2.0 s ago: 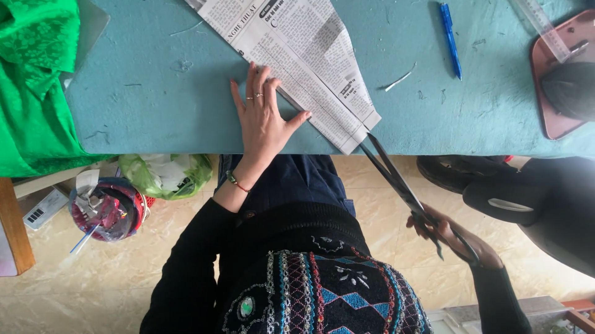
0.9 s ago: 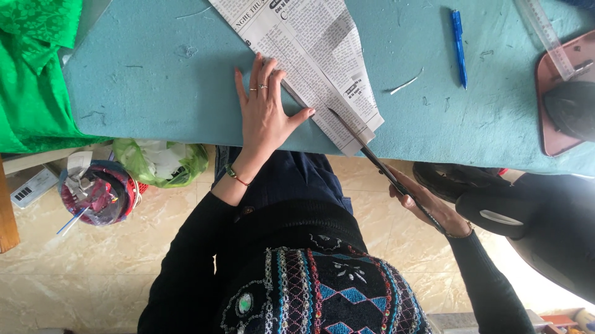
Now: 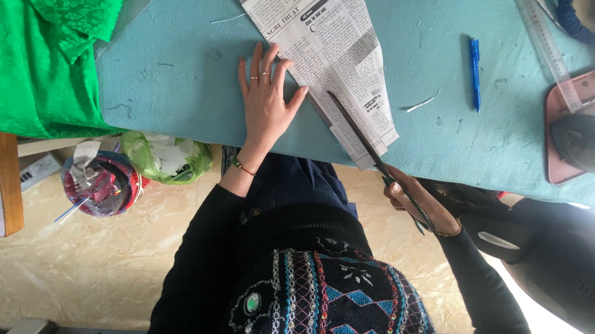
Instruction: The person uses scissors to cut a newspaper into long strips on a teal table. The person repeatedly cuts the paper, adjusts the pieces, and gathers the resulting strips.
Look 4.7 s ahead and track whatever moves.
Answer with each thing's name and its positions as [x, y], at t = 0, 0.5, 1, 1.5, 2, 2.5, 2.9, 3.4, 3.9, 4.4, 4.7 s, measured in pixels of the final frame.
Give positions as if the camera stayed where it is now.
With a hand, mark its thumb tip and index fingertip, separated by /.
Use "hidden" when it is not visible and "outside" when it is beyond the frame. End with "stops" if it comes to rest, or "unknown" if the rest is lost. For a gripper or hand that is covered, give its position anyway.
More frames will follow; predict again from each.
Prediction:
large black scissors: [381, 165] [366, 143] [367, 145] [365, 143] [375, 155] [398, 179] [406, 188] [408, 190] [380, 188] [288, 152] [271, 129]
folded newspaper pattern: [318, 45] [318, 45] [318, 45] [318, 45] [318, 45] [315, 40] [318, 40] [318, 35] [315, 29] outside outside
left hand: [307, 83]/[292, 67] [297, 78]/[290, 68] [295, 78]/[290, 67] [295, 79]/[290, 66] [317, 122]/[310, 80] [316, 109]/[327, 87] [316, 82]/[323, 80] [316, 79]/[324, 75] [299, 58]/[289, 70] [284, 31]/[288, 25] [280, 18]/[278, 17]
right hand: [391, 187]/[368, 166] [370, 165]/[358, 154] [367, 166]/[356, 160] [368, 161]/[361, 158] [384, 166]/[365, 167] [425, 195]/[382, 186] [440, 209]/[386, 193] [440, 213]/[390, 195] [404, 214]/[365, 191] [291, 172]/[276, 154] [268, 144]/[260, 129]

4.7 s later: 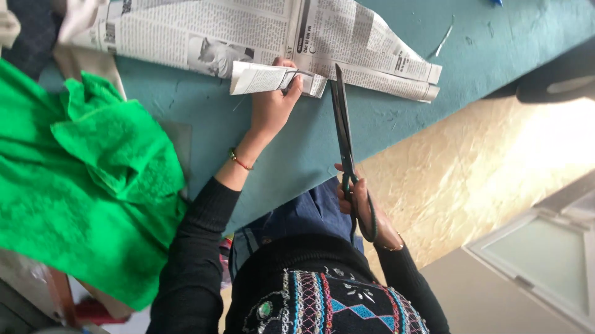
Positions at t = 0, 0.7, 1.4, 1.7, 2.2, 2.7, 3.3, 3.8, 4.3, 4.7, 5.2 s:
large black scissors: [349, 162] [318, 143] [320, 133] [320, 135] [322, 118] [323, 115] [325, 100] [325, 90] stops
folded newspaper pattern: [302, 39] [294, 33] [291, 27] stops
left hand: [298, 75]/[294, 75] [291, 59]/[273, 51] [292, 59]/[264, 36] [291, 59]/[263, 35] [287, 59]/[258, 33] stops
right hand: [362, 179]/[335, 166] [319, 157]/[304, 148] [317, 151]/[306, 143] [314, 151]/[305, 146] [321, 134]/[308, 130] [322, 128]/[308, 127] [322, 114]/[311, 116] [322, 105]/[310, 108] stops

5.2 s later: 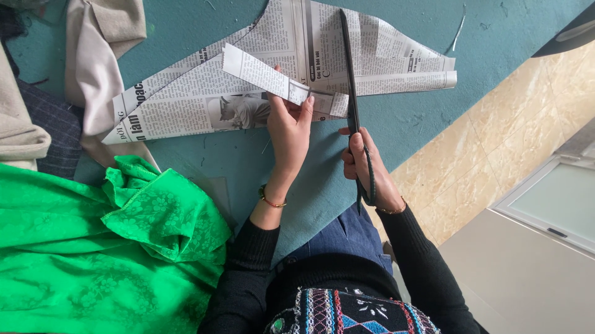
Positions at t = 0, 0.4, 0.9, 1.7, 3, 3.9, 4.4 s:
large black scissors: [353, 115] [357, 124] [414, 184] [500, 146] outside outside outside
folded newspaper pattern: [305, 59] [303, 55] [297, 45] [282, 47] stops
left hand: [311, 95]/[274, 74] [312, 94]/[280, 77] [357, 125]/[333, 99] [385, 106]/[385, 88] [350, 128]/[340, 124] [357, 125]/[337, 107] [358, 128]/[341, 110]
right hand: [355, 132]/[339, 133] [366, 135]/[343, 137] [446, 197]/[402, 188] [545, 159]/[475, 152] outside outside outside

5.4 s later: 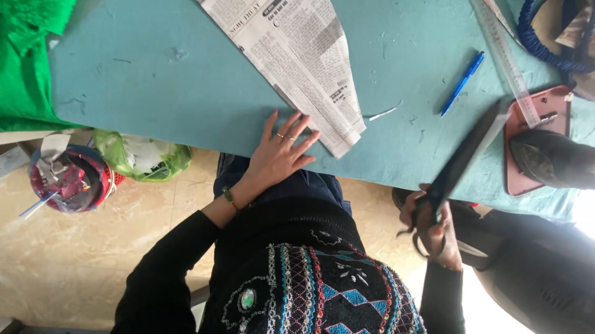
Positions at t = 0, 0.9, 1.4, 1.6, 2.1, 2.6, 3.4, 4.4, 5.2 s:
large black scissors: [443, 186] [389, 198] [378, 195] [376, 194] [375, 190] [375, 189] [357, 172] [338, 155] [321, 137]
left hand: [316, 156]/[318, 130] [320, 155]/[321, 133] [321, 154]/[319, 132] [321, 154]/[320, 132] [320, 153]/[318, 131] [319, 154]/[319, 131] [273, 70]/[242, 31] [264, 64]/[241, 33] [256, 59]/[241, 33]
right hand: [435, 209]/[412, 195] [409, 226]/[386, 195] [383, 219]/[373, 181] [381, 220]/[372, 184] [382, 215]/[372, 183] [382, 212]/[374, 183] [367, 197]/[350, 182] [345, 172]/[333, 174] [325, 153]/[316, 156]

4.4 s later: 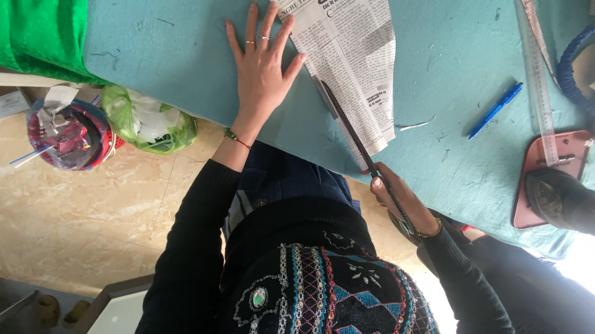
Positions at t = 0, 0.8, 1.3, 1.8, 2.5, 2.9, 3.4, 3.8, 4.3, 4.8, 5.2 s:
large black scissors: [367, 160] [355, 138] [346, 124] [340, 115] [336, 108] [338, 109] [395, 157] [372, 175] [260, 121] [227, 71] [227, 35]
folded newspaper pattern: [333, 20] [333, 20] [333, 20] [333, 20] [333, 20] [333, 20] [333, 20] outside outside outside outside
left hand: [308, 53]/[293, 16] [301, 47]/[293, 16] [295, 45]/[285, 12] [290, 45]/[278, 9] [290, 45]/[276, 7] [295, 47]/[280, 10] [322, 52]/[316, 32] outside/[286, 4] outside outside outside
right hand: [373, 178]/[357, 178] [358, 155]/[343, 157] [346, 141]/[335, 142] [341, 131]/[331, 134] [336, 123]/[332, 134] [342, 125]/[342, 145] [424, 183]/[376, 175] [396, 204]/[354, 176] [262, 139]/[254, 122] [218, 77]/[229, 72] [207, 39]/[218, 41]

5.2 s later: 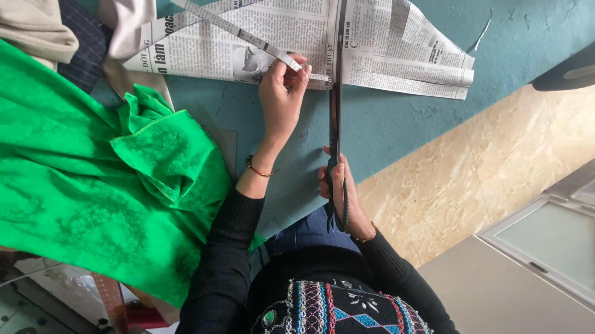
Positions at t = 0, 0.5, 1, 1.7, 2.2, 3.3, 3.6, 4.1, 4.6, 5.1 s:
large black scissors: [335, 144] [332, 140] [333, 138] [332, 139] [332, 139] [333, 135] [333, 125] [334, 116] [333, 98] [334, 93]
left hand: [307, 67]/[305, 67] [306, 67]/[304, 66] [303, 66]/[302, 65] [299, 63]/[296, 56] [307, 66]/[290, 40] [315, 10]/outside [312, 12]/outside [312, 13]/outside [311, 10]/outside [311, 10]/outside
right hand: [341, 163]/[323, 149] [339, 160]/[320, 147] [340, 159]/[320, 148] [335, 159]/[316, 149] [334, 158]/[317, 150] [335, 154]/[317, 147] [335, 144]/[317, 139] [335, 136]/[318, 132] [334, 114]/[315, 114] [334, 109]/[317, 113]

